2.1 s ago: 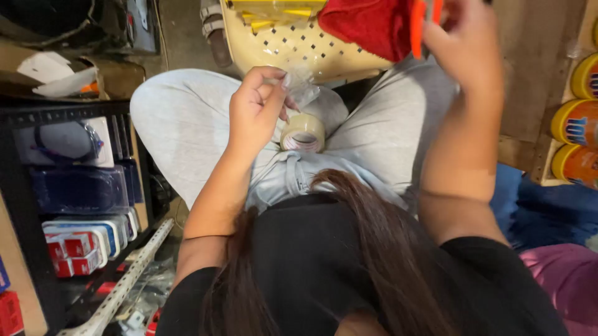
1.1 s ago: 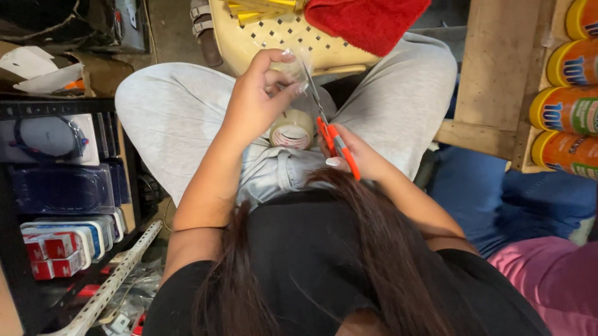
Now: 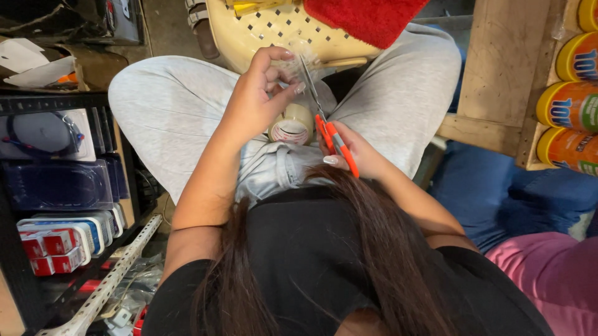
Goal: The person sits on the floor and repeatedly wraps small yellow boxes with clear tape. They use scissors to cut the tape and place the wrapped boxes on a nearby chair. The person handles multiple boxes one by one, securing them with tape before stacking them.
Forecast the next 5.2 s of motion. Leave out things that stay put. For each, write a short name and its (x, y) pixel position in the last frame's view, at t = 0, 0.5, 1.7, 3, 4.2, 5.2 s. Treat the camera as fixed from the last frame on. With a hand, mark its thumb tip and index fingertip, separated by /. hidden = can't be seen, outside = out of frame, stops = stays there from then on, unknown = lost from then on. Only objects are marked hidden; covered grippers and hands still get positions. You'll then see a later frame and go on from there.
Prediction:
piece of clear tape: (295, 62) (295, 62) (295, 69) (289, 68) (309, 81) (270, 65)
left hand: (296, 91)/(290, 58) (296, 93)/(292, 58) (284, 78)/(287, 63) (277, 73)/(282, 62) (302, 86)/(307, 86) (284, 90)/(255, 53)
right hand: (324, 161)/(322, 141) (323, 161)/(320, 139) (325, 167)/(321, 143) (328, 172)/(319, 147) (317, 161)/(318, 140) (346, 169)/(334, 153)

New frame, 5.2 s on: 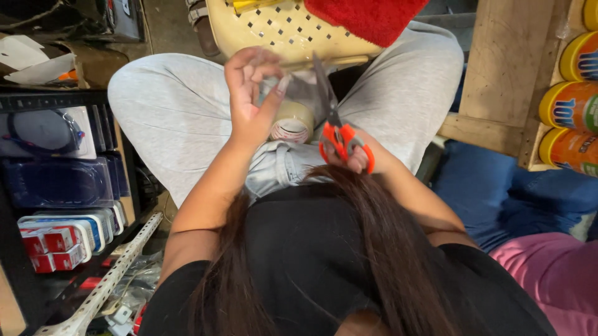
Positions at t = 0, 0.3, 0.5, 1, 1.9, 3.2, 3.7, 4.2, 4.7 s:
orange-handled scissors: (335, 123) (331, 135) (335, 132) (390, 67) hidden (362, 24) stops
yellow Makoto box: hidden hidden hidden hidden outside (415, 29) (338, 89) (262, 109) (275, 111)
piece of clear tape: (271, 63) (288, 55) (282, 49) (249, 59) (233, 68) (242, 64) (227, 66) (190, 90) (246, 89)
piece of clear tape: hidden hidden hidden (289, 83) (277, 88) (276, 94) (264, 94) (220, 112) (265, 107)
left hand: (284, 89)/(256, 51) (295, 106)/(278, 44) (294, 101)/(277, 44) (273, 90)/(246, 45) (263, 102)/(233, 60) (270, 101)/(239, 59) (258, 104)/(226, 63) (216, 113)/(179, 83) (258, 115)/(237, 85)
right hand: (348, 169)/(336, 153) (357, 168)/(341, 167) (371, 167)/(338, 162) (388, 110)/(380, 82) outside (455, 41)/(441, 19) (346, 115)/(345, 84) (283, 119)/(271, 92) (294, 109)/(284, 94)

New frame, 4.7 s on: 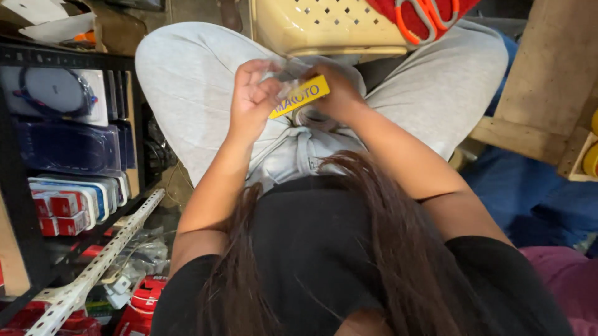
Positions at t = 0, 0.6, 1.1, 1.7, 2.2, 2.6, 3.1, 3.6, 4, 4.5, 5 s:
yellow Makoto box: (300, 97) (298, 79) (298, 79) (298, 79) (292, 84) (297, 84) (295, 85) (294, 88) (294, 91) (292, 86) (295, 84)
piece of clear tape: (290, 91) (291, 93) (303, 101) (309, 94) (303, 95) (302, 92) (299, 85) hidden hidden hidden hidden
left hand: (281, 100)/(264, 65) (284, 101)/(267, 70) (293, 110)/(281, 76) (291, 105)/(277, 74) (284, 109)/(268, 81) (294, 103)/(279, 85) (295, 102)/(279, 83) (294, 106)/(280, 86) (296, 106)/(282, 87) (291, 102)/(274, 80) (291, 100)/(272, 80)
right hand: (315, 97)/(307, 80) (320, 107)/(327, 83) (315, 97)/(304, 110) (329, 95)/(329, 83) (316, 115)/(314, 97) (318, 107)/(318, 97) (307, 95)/(303, 85) (310, 102)/(303, 93) (313, 108)/(299, 85) (308, 107)/(300, 93) (310, 101)/(304, 94)

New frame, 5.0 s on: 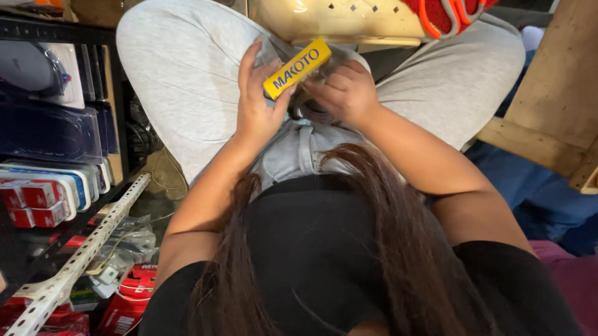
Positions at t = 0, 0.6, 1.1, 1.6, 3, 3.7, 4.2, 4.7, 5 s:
yellow Makoto box: (297, 68) (296, 68) (295, 66) (297, 67) (316, 95) (326, 99) stops
piece of clear tape: (267, 49) (263, 45) (269, 44) hidden (288, 73) (324, 89) (361, 78) hidden hidden
left hand: (292, 86)/(273, 63) (290, 85)/(267, 56) (291, 85)/(272, 59) (292, 88)/(273, 62) (303, 124)/(273, 72) (321, 142)/(321, 83) (323, 57)/(337, 29) outside outside
right hand: (312, 88)/(306, 80) (312, 85)/(305, 78) (303, 74)/(325, 54) (303, 80)/(320, 51) (329, 88)/(327, 74) (332, 93)/(332, 85) (371, 87)/(379, 81) (381, 15)/outside outside

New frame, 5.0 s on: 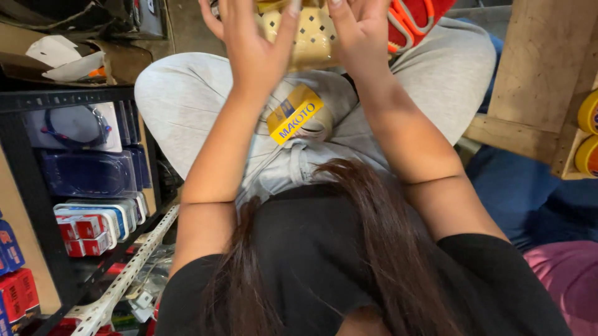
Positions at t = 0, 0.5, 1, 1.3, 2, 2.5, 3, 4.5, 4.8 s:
yellow Makoto box: (296, 116) (296, 116) (296, 116) (296, 116) (296, 116) (317, 99) (322, 99) (156, 120) (149, 119)
yellow Makoto box: (285, 4) (344, 44) (331, 115) (315, 103) (255, 100) (296, 80) (304, 71) hidden hidden
piece of clear tape: hidden hidden (335, 45) (342, 42) (396, 36) hidden hidden (345, 16) (340, 28)
left hand: (296, 12)/outside (346, 84)/(352, 54) (326, 130)/(323, 115) (315, 117)/(302, 92) (262, 114)/(247, 109) (299, 105)/(310, 93) (305, 109)/(318, 81) (147, 125)/(123, 111) (169, 136)/(144, 124)
right hand: (330, 2)/outside (388, 34)/outside (354, 87)/(339, 57) (365, 80)/(349, 57) (359, 78)/(391, 51) (318, 82)/(331, 43) (327, 76)/(340, 35) (338, 56)/(349, 27) (338, 55)/(347, 27)

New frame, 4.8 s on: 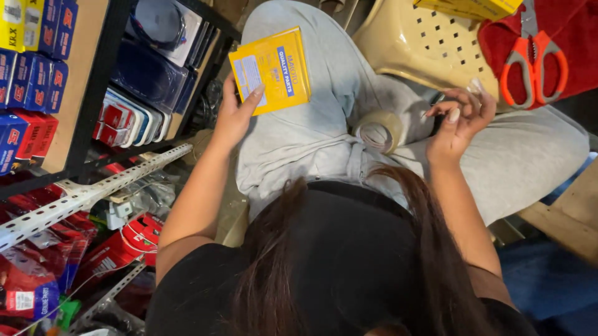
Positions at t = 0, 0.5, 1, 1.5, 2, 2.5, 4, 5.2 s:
yellow Makoto box: (271, 72) (272, 70) (275, 68) (310, 77) (297, 37) stops
yellow Makoto box: hidden hidden hidden (286, 55) (291, 75) (298, 77) (272, 83) (269, 84)
left hand: (258, 93)/(242, 70) (260, 86)/(236, 60) (253, 97)/(249, 80) (282, 112)/(259, 77) (289, 118)/(277, 101) (291, 117)/(289, 45) (253, 88)/(241, 54) (240, 101)/(247, 116)

